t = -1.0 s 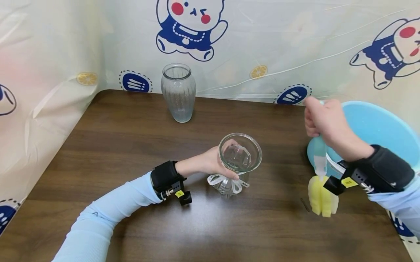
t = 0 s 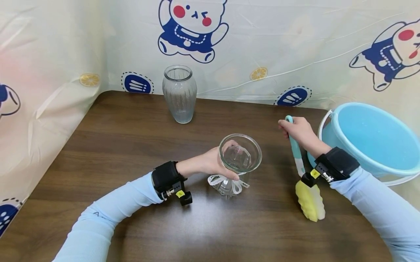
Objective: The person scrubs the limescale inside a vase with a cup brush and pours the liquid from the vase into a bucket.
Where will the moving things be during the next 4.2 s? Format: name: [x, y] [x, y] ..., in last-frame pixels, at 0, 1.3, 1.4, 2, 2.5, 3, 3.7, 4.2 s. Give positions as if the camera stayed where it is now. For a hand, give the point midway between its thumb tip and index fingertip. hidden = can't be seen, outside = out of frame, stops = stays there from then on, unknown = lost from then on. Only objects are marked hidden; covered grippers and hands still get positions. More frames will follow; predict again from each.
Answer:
clear glass vase with white ribbon: [234, 168] [234, 168] [234, 168] [234, 168] [234, 168] [234, 169] [240, 164] [260, 148]
left hand: [234, 165] [233, 166] [233, 166] [234, 165] [234, 165] [234, 165] [241, 158] [266, 135]
right hand: [276, 126] [270, 135] [270, 129] [254, 133] [242, 161] [228, 173] [236, 167] [258, 152]

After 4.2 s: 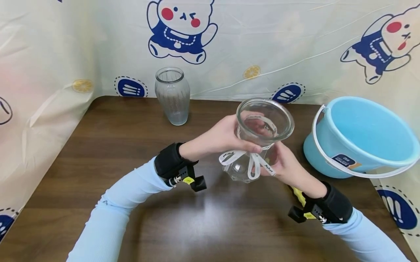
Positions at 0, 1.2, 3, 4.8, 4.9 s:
clear glass vase with white ribbon: [253, 146] [342, 84] [340, 89] [361, 80] hidden
left hand: [257, 132] [366, 67] [358, 102] [380, 76] unknown
right hand: [251, 150] [317, 91] [303, 154] [335, 78] unknown

